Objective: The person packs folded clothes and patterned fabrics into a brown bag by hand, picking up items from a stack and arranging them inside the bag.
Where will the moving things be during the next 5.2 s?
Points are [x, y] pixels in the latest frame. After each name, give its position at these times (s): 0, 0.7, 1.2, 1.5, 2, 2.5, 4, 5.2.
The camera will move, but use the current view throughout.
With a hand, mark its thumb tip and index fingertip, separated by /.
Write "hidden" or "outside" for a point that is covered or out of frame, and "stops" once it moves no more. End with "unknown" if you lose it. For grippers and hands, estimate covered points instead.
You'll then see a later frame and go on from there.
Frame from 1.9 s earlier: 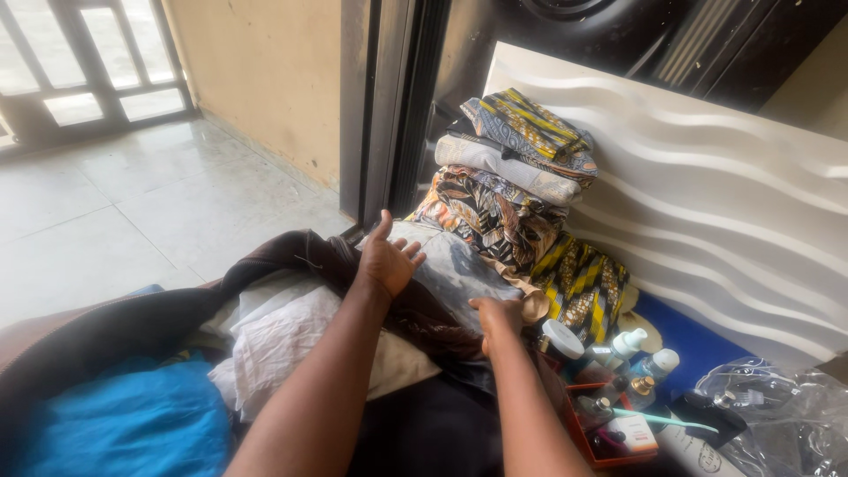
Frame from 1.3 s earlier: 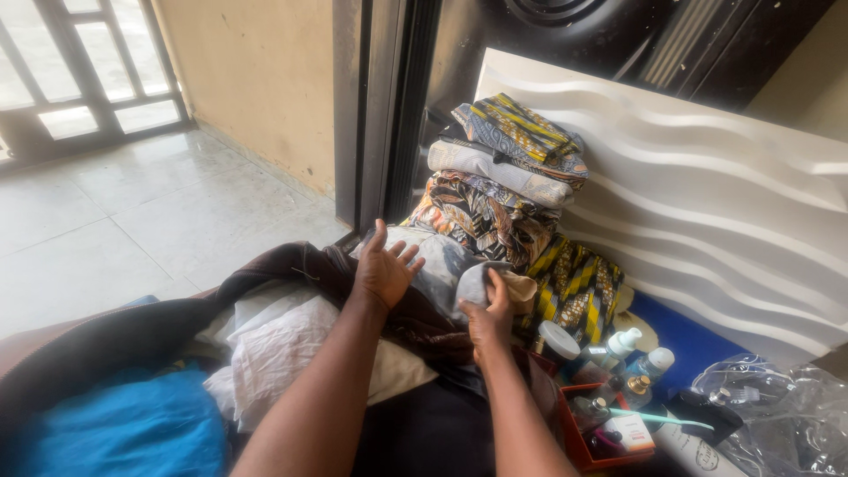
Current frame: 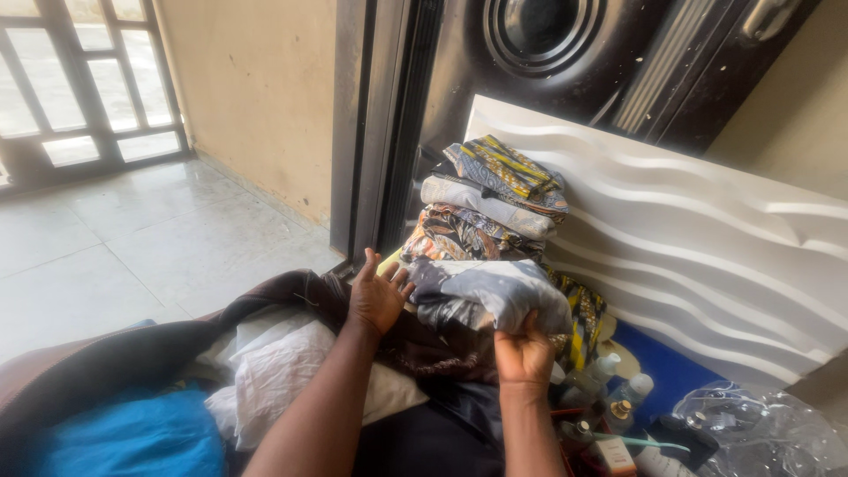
grey and white patterned garment: [488, 294] [568, 277] [540, 287] [506, 255] [536, 241] [541, 290] [448, 342] [433, 281]
left hand: [367, 250]/[378, 260] [466, 323]/[463, 274] [492, 263]/[500, 281] [472, 201]/[477, 209] [533, 197]/[538, 205] [506, 230]/[506, 240] [421, 273]/[434, 286] [421, 248]/[439, 259]
right hand: [536, 309]/[536, 294] [624, 282]/[629, 261] [607, 313]/[590, 281] [578, 307]/[557, 289] [584, 283]/[529, 277] [623, 296]/[582, 263] [561, 321]/[559, 314] [398, 407]/[399, 386]

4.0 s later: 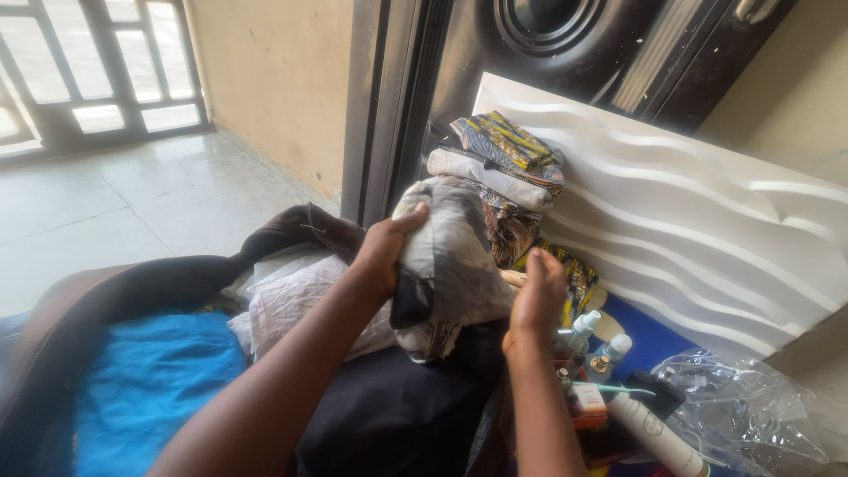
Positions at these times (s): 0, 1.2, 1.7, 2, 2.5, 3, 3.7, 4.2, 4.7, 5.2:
grey and white patterned garment: [444, 268] [433, 213] [423, 277] [415, 287] [344, 350] [343, 364] [349, 352] [345, 352] [343, 355] [341, 366]
left hand: [423, 206]/[434, 222] [424, 181]/[439, 196] [410, 255]/[425, 256] [397, 275]/[419, 273] [332, 363]/[327, 357] [358, 353]/[373, 294] [354, 384]/[364, 315] [348, 390]/[368, 316] [347, 391]/[365, 313] [434, 300]/[436, 269]
right hand: [540, 254]/[541, 252] [400, 310]/[402, 300] [454, 277]/[450, 264] [443, 273]/[455, 243] [427, 311]/[421, 288] [356, 340]/[362, 321] [350, 359]/[361, 324] [345, 383]/[361, 321] [349, 387]/[369, 313] [353, 386]/[380, 306]

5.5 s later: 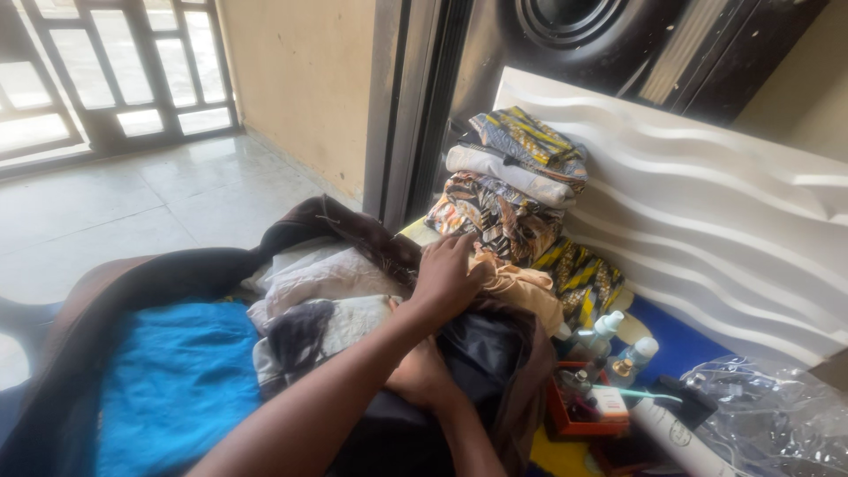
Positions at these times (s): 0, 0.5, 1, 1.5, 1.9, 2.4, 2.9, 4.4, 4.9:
tan garment: [510, 285] [482, 266] [484, 255] [551, 259] [559, 283] [555, 210] [591, 209] [535, 244] [526, 252]
left hand: [490, 266]/[476, 229] [470, 235]/[460, 229] [453, 239]/[453, 239] [518, 253]/[494, 187] [546, 249]/[550, 242] [551, 174]/[559, 165] [599, 209]/[594, 185] [511, 188]/[533, 226] [493, 177]/[523, 195]
right hand: [359, 363]/[400, 298] [477, 276]/[507, 235] [507, 274]/[515, 266] [571, 167]/[546, 179] [571, 156]/[582, 149] [593, 188]/[665, 175] [633, 175]/[741, 125] [593, 219]/[567, 207] [601, 230]/[581, 232]

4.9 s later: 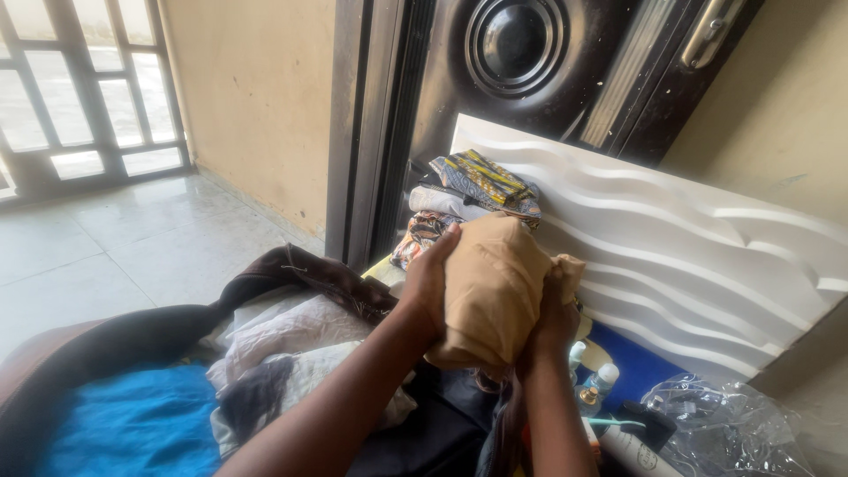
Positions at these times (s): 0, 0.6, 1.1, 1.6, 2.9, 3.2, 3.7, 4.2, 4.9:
tan garment: [493, 291] [487, 305] [486, 326] [512, 309] [327, 371] [324, 370] [306, 338] [319, 364] [316, 342]
left hand: [457, 225]/[487, 240] [493, 219]/[474, 222] [459, 220]/[470, 215] [451, 269]/[466, 290] [335, 363]/[347, 328] [329, 367]/[346, 320] [301, 316]/[316, 269] [333, 349]/[343, 289] [371, 352]/[362, 305]
right hand: [560, 269]/[543, 270] [538, 278]/[515, 263] [548, 306]/[513, 297] [579, 301]/[560, 300] [388, 350]/[401, 323] [412, 317]/[416, 283] [352, 318]/[357, 313] [394, 334]/[387, 310] [363, 304]/[390, 274]

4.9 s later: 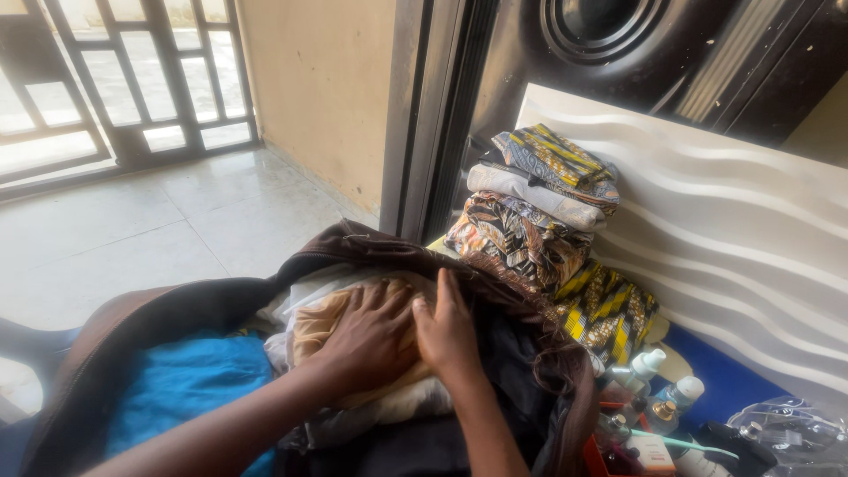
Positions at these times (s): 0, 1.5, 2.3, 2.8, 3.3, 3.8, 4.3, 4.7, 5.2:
tan garment: [367, 335] [370, 351] [373, 347] [375, 348] [367, 353] [376, 349] stops
left hand: [424, 349]/[416, 297] [403, 344]/[390, 288] [396, 339]/[383, 287] [393, 340]/[381, 289] [396, 335]/[385, 291] [452, 289]/[448, 272] [452, 323]/[450, 300] stops
right hand: [418, 296]/[448, 264] [423, 328]/[436, 314] [419, 322]/[435, 311] [392, 338]/[400, 305] [394, 324]/[411, 293] [437, 322]/[452, 291] [458, 306]/[458, 305] [488, 311]/[515, 311] [488, 319]/[533, 341]

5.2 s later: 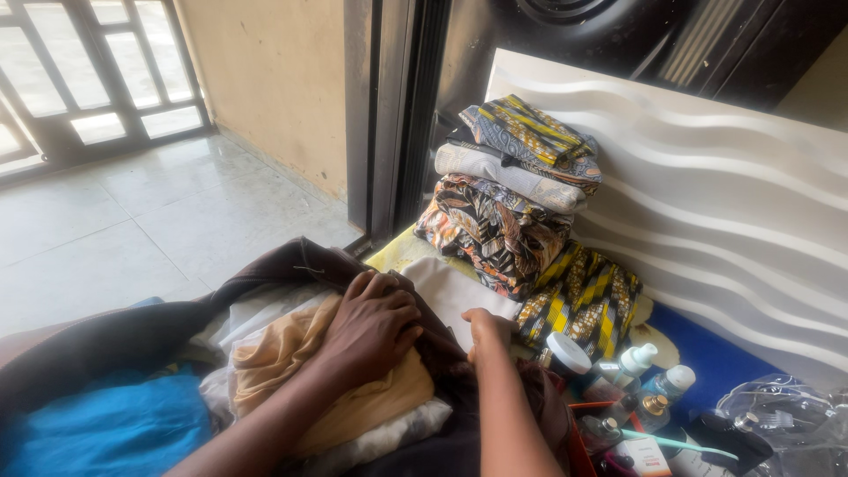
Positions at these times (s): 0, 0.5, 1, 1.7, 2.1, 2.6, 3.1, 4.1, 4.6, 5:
folded white cloth bundle: [454, 294] [453, 297] [451, 293] [475, 291] [505, 258] [396, 360] outside outside outside outside
left hand: [422, 330]/[415, 315] [421, 333]/[416, 319] [417, 334]/[415, 313] [418, 328]/[410, 297] [413, 325]/[403, 297] [294, 236]/[361, 231] [203, 421]/[260, 324] [76, 401]/[131, 368] [108, 384]/[114, 381] [144, 404]/[134, 373]
right hand: [466, 314]/[516, 332] [469, 312]/[481, 324] [467, 312]/[469, 318] [493, 301]/[493, 297] [548, 275]/[545, 271] [522, 339]/[489, 292] [405, 435]/[420, 350] outside outside outside/[100, 469]

